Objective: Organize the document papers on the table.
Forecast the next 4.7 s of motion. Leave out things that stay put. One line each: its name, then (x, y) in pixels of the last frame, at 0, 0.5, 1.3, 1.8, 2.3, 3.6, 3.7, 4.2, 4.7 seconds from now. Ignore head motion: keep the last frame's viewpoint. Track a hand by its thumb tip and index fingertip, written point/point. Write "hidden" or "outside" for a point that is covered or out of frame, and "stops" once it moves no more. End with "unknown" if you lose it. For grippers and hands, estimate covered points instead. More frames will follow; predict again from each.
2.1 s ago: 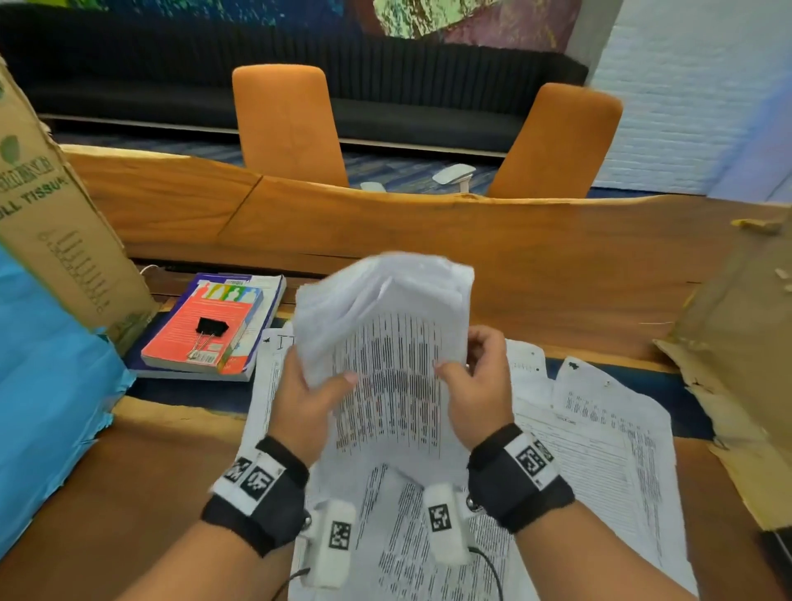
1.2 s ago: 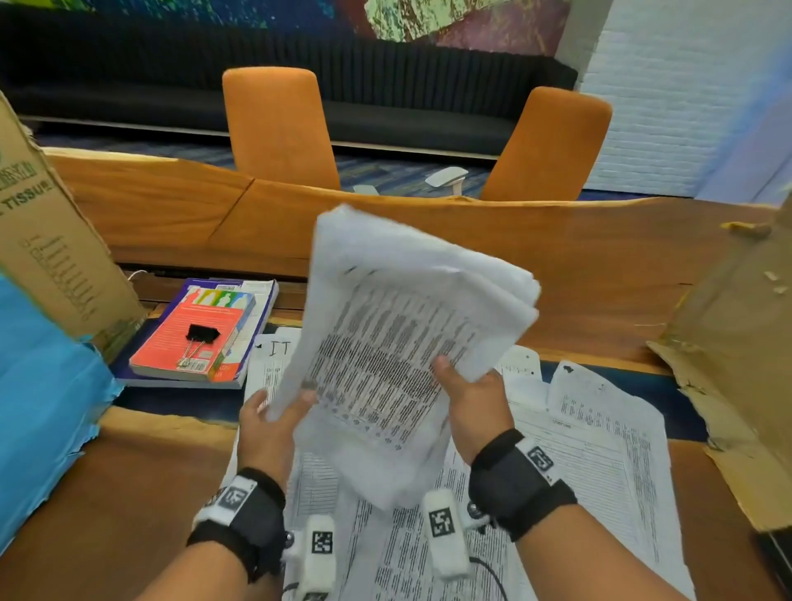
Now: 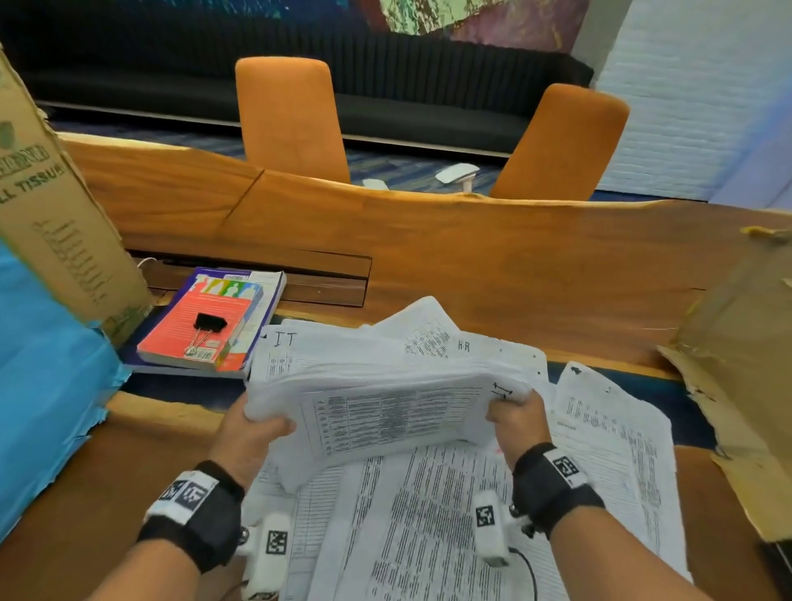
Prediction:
stack of printed papers: (390, 415) (379, 414) (373, 349) (380, 377) (374, 376) (284, 514) stops
printed sheets marked ADMIN 22: (427, 527) (427, 527) (427, 527) (427, 527) (427, 527) (420, 518) (412, 504) (438, 509) (578, 526)
left hand: (296, 430)/(296, 387) (303, 417)/(305, 394) (346, 355)/(339, 354) (329, 346)/(334, 304) (340, 395)/(334, 375) (232, 515)/(236, 509) (230, 516)/(234, 505) (233, 513)/(235, 508) (230, 516)/(228, 514)
right hand: (490, 416)/(478, 390) (422, 399)/(414, 323) (434, 342)/(430, 329) (429, 349)/(437, 317) (417, 395)/(412, 391) (439, 433)/(444, 435) (419, 421)/(424, 416) (450, 437)/(448, 434) (566, 454)/(564, 417)

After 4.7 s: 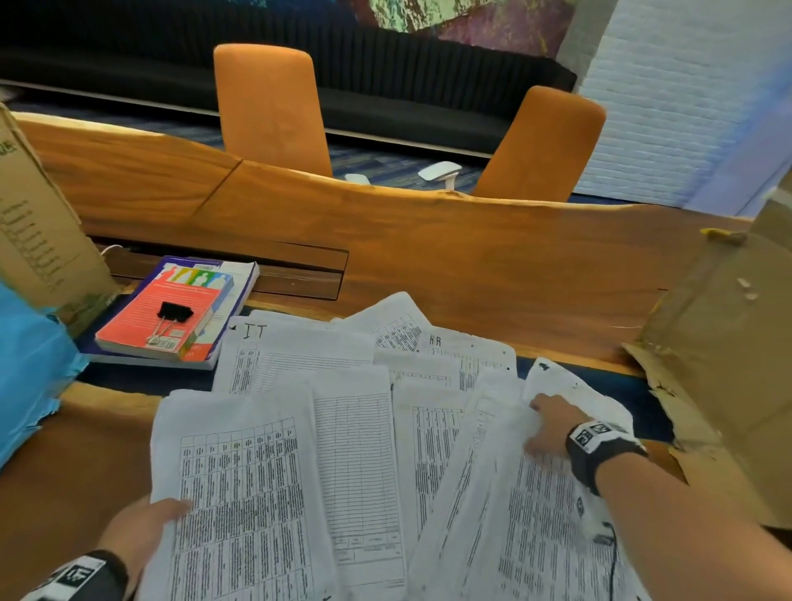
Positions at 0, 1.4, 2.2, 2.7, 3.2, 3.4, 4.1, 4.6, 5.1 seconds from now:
stack of printed papers: (241, 508) (215, 474) (282, 471) (276, 478) (280, 486) (277, 487) (261, 493) (251, 487) (219, 483)
printed sheets marked ADMIN 22: (532, 514) (307, 491) hidden hidden hidden hidden hidden hidden hidden
printed sheets marked ADMIN: hidden (415, 498) (415, 498) (415, 498) (415, 498) (481, 486) (439, 477) (339, 417) (196, 421)
left hand: (188, 509)/(187, 508) (230, 442)/(242, 431) (235, 476)/(233, 480) (216, 466)/(220, 488) (216, 508)/(220, 509) (228, 500)/(224, 503) (215, 512)/(207, 518) (187, 522)/(185, 522) (174, 522)/(169, 523)
right hand: (529, 446)/(530, 410) (337, 375)/(335, 378) (342, 477)/(360, 456) (366, 458)/(363, 431) (398, 455)/(404, 464) (501, 428)/(519, 396) (438, 432)/(448, 401) (447, 363)/(437, 376) (325, 388)/(324, 380)

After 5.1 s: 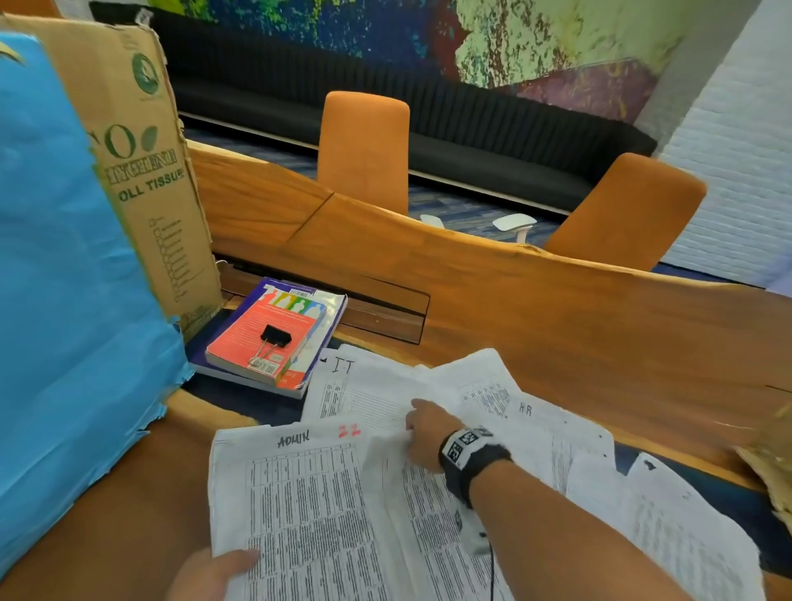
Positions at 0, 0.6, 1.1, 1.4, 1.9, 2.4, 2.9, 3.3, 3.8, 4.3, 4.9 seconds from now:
stack of printed papers: (307, 527) (298, 523) (275, 508) (253, 456) (309, 367) (399, 461) (430, 468) (433, 441) (463, 440) (480, 427) (443, 435)
printed sheets marked ADMIN: (439, 520) (453, 525) (487, 543) (640, 572) hidden (735, 549) hidden hidden hidden hidden hidden
left hand: (263, 561)/(258, 562) (262, 568)/(254, 570) (240, 538)/(232, 537) (215, 449)/(213, 439) (302, 396)/(293, 389) (372, 420)/(354, 428) (382, 454)/(381, 440) (388, 438)/(393, 413) (418, 403)/(418, 355) (409, 439)/(377, 407) (366, 430)/(367, 406)
right hand: (419, 443)/(414, 432) (416, 481)/(405, 425) (453, 487)/(443, 466) (464, 501)/(471, 501) (449, 413)/(442, 404) (468, 397)/(464, 398) (500, 367)/(533, 338) (484, 423)/(484, 403) (516, 420)/(529, 380) (537, 409)/(541, 398) (552, 475)/(556, 446)

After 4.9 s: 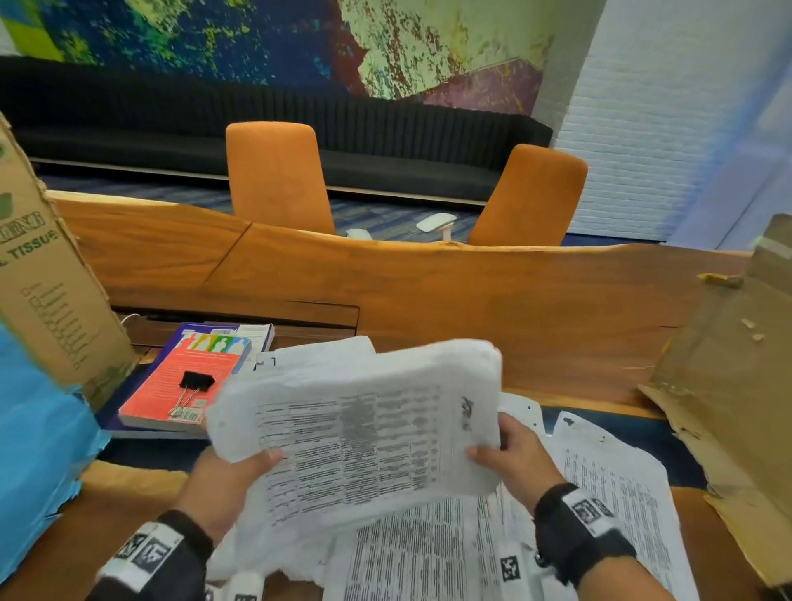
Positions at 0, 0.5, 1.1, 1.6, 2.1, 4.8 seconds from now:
stack of printed papers: (361, 440) (390, 461) (373, 453) (362, 387) (379, 426) (272, 539)
printed sheets with dark corner mark: (619, 489) (619, 489) (619, 489) (619, 489) (619, 489) (538, 531)
left hand: (284, 455)/(282, 430) (306, 477)/(303, 432) (302, 469)/(300, 451) (310, 435)/(299, 404) (335, 408)/(321, 373) (237, 562)/(229, 557)
right hand: (466, 452)/(468, 424) (494, 462)/(480, 436) (399, 424)/(390, 410) (430, 367)/(429, 359) (431, 402)/(429, 370) (604, 471)/(610, 460)

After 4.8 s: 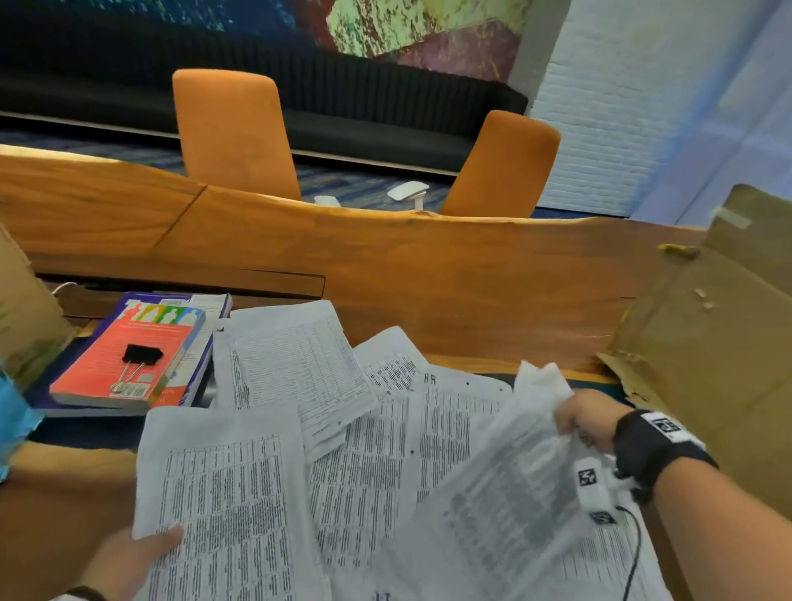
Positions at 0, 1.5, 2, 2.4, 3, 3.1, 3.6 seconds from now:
stack of printed papers: (229, 514) (255, 459) (337, 432) (347, 415) (346, 388) (346, 364) (357, 395)
printed sheets with dark corner mark: (495, 496) (346, 464) (368, 441) hidden hidden hidden hidden
left hand: (191, 539)/(183, 534) (241, 448)/(246, 444) (300, 427)/(295, 413) (283, 411)/(296, 397) (285, 346)/(293, 319) (284, 325)/(291, 299) (315, 424)/(312, 410)
right hand: (560, 436)/(567, 424) (359, 368)/(358, 365) (356, 326)/(370, 327) (390, 376)/(390, 361) (410, 354)/(412, 331) (406, 339)/(414, 325) (397, 423)/(392, 408)

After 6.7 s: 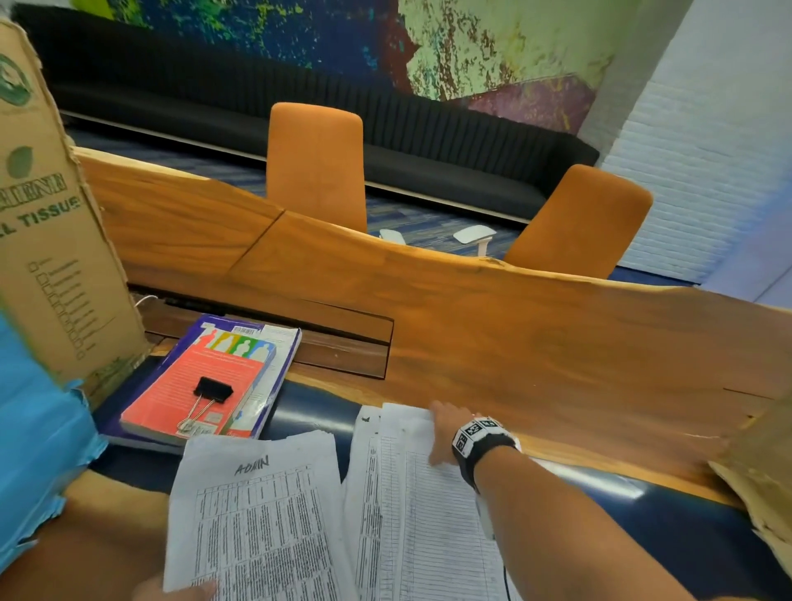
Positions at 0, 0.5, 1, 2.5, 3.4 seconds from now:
stack of printed papers: hidden hidden (294, 469) (414, 521) (428, 466)

